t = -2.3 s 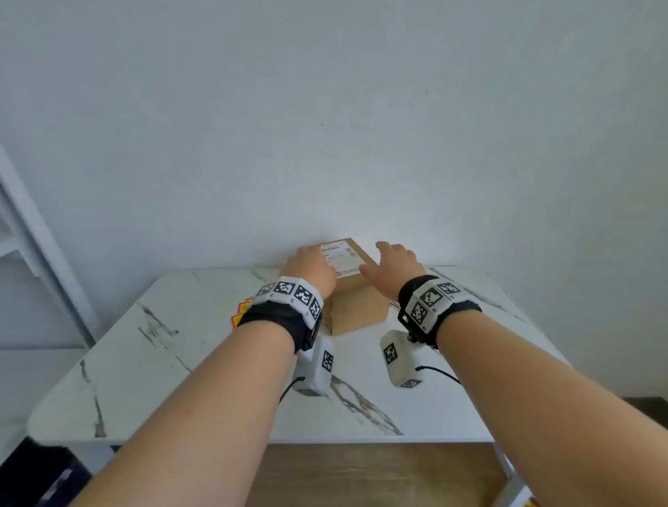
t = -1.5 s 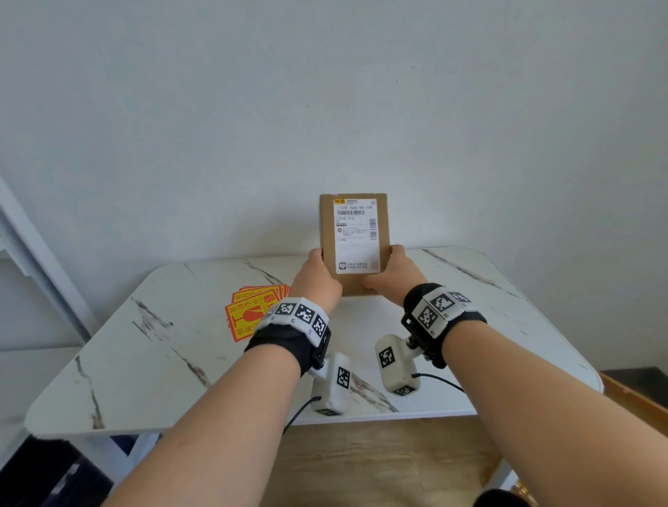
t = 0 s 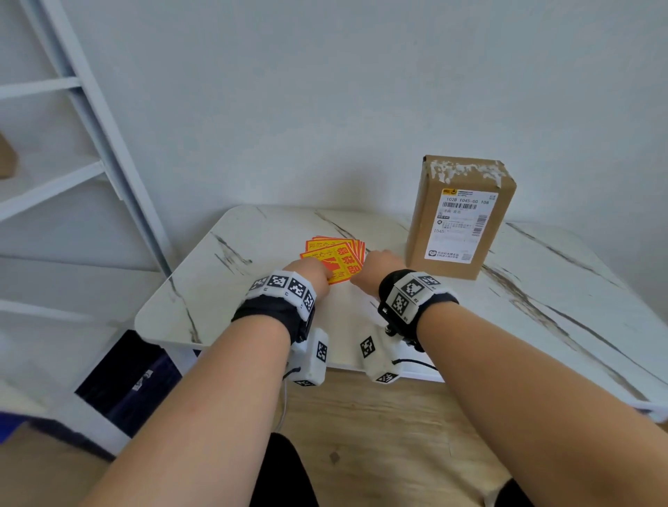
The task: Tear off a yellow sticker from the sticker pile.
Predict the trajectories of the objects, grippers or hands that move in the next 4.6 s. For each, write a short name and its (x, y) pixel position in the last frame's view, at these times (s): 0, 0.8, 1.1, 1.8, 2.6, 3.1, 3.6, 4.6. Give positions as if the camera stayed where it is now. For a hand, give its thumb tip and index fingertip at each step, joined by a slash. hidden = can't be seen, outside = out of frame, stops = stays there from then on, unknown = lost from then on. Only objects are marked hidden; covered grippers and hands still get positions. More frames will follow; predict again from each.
yellow and red fragile sticker: (334, 262) (335, 268) (338, 279) (355, 282) (445, 324) (438, 327) (431, 329) (431, 330)
left hand: (318, 282)/(321, 273) (323, 274)/(311, 272) (325, 276)/(320, 277) (315, 272)/(317, 281) (387, 306)/(383, 307) (385, 307)/(382, 310) (385, 305)/(384, 307) (386, 307)/(387, 312)
right hand: (356, 275)/(362, 278) (339, 280)/(360, 279) (352, 274)/(352, 273) (373, 279)/(370, 277) (440, 282)/(425, 271) (406, 312)/(402, 309) (389, 313)/(391, 313) (391, 308)/(389, 306)

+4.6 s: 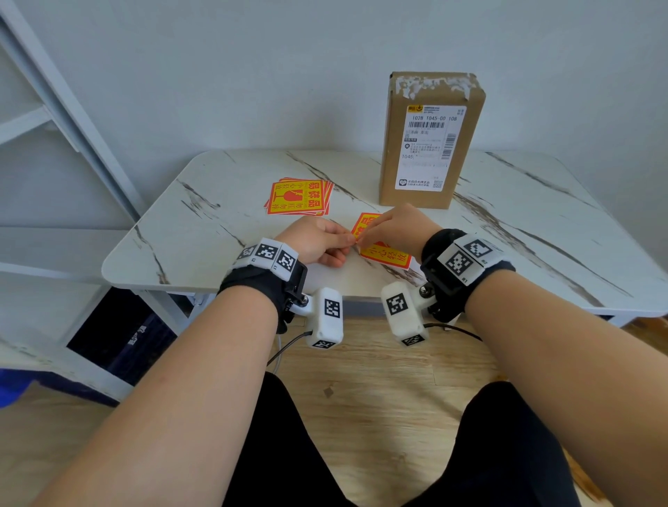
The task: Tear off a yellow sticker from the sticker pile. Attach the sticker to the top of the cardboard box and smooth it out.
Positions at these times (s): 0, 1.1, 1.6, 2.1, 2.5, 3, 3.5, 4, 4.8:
yellow and red fragile sticker: (380, 241) (380, 241) (379, 242) (380, 242) (385, 241) (365, 192) (374, 189) (355, 171) (367, 150)
white sticker backing paper: hidden hidden hidden hidden (358, 243) (309, 203) (272, 216) (309, 206) hidden
left hand: (354, 238)/(354, 243) (352, 236)/(354, 242) (352, 236)/(354, 241) (351, 236)/(354, 242) (343, 234)/(344, 239) (274, 198)/(270, 216) (229, 226)/(232, 230) (314, 183)/(316, 178) (338, 154)/(334, 154)
right hand: (358, 239)/(358, 238) (355, 240)/(357, 241) (355, 245)/(357, 245) (357, 237)/(357, 240) (375, 223)/(374, 231) (402, 181)/(396, 189) (397, 172)/(392, 177) (379, 160)/(369, 164) (386, 135)/(392, 158)

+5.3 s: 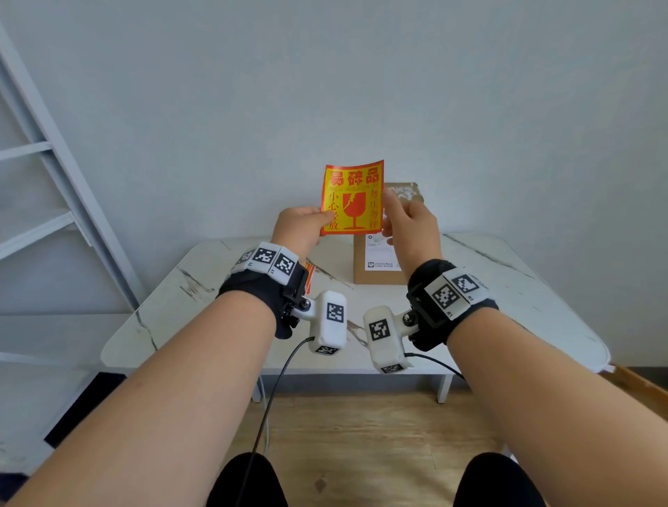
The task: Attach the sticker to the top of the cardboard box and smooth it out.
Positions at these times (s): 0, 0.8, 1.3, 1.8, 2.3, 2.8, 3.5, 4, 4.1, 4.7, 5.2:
yellow and red fragile sticker: (353, 198) (392, 163) (386, 181) (386, 185) (386, 187) (384, 189) (373, 196) (371, 202) stops
left hand: (333, 209)/(330, 211) (368, 181)/(363, 167) (370, 185)/(345, 176) (369, 186)/(345, 176) (367, 191)/(348, 176) (366, 192)/(343, 186) (353, 191)/(347, 185) (352, 194)/(363, 191) (352, 195)/(363, 193) (367, 208)/(360, 191) (360, 204)/(359, 189)
right hand: (384, 191)/(382, 213) (420, 179)/(427, 160) (418, 188)/(405, 185) (414, 191)/(404, 188) (414, 191)/(404, 189) (408, 193)/(402, 192) (403, 197)/(393, 195) (387, 195)/(376, 198) (385, 193)/(378, 197) (384, 206)/(384, 199) (376, 213)/(386, 199)

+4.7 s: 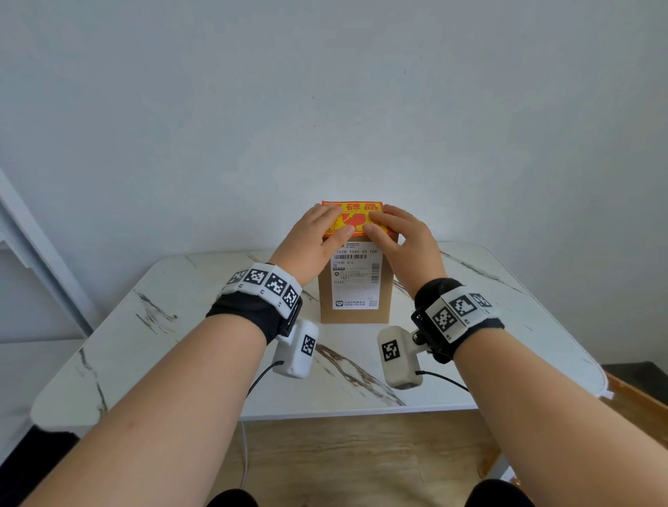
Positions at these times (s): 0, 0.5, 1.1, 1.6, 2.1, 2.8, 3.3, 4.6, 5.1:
yellow and red fragile sticker: (354, 220) (357, 219) (354, 220) (354, 220) (356, 218) (359, 285) (358, 302) stops
left hand: (349, 226)/(341, 205) (341, 222)/(340, 203) (349, 230)/(334, 204) (351, 235)/(335, 206) (334, 239)/(334, 212) (341, 281)/(336, 243) (353, 284)/(342, 269) (349, 279)/(342, 265) (346, 298)/(316, 253)
right hand: (368, 224)/(368, 215) (360, 232)/(370, 215) (373, 228)/(369, 215) (388, 229)/(384, 208) (396, 232)/(382, 210) (379, 270)/(384, 240) (362, 283)/(372, 266) (364, 281)/(374, 265) (365, 287)/(382, 254)

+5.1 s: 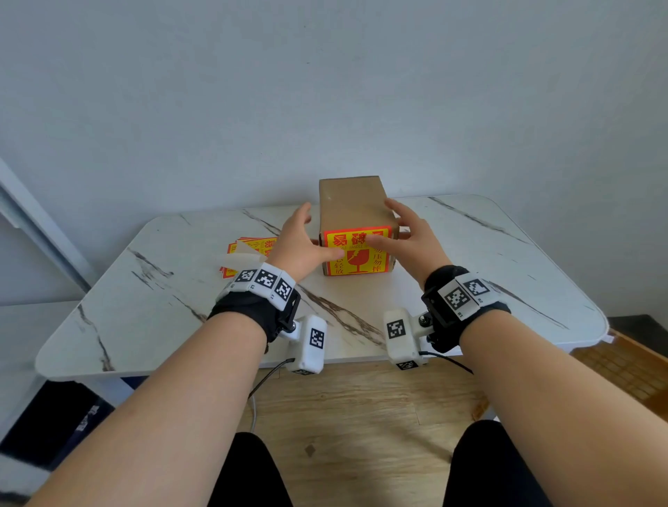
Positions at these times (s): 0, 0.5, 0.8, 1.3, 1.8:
brown cardboard box with shipping label: (356, 224) (362, 192) (359, 195) (353, 191) (350, 181)
yellow and red fragile sticker: (358, 252) (360, 191) (358, 157) (351, 145) (346, 137)
left hand: (344, 249)/(312, 204) (334, 203)/(320, 199) (334, 160)/(334, 178) (335, 180)/(334, 187) (334, 171)/(332, 182)
right hand: (364, 237)/(382, 203) (382, 200)/(405, 185) (382, 160)/(389, 169) (368, 208)/(377, 188) (366, 202)/(376, 179)

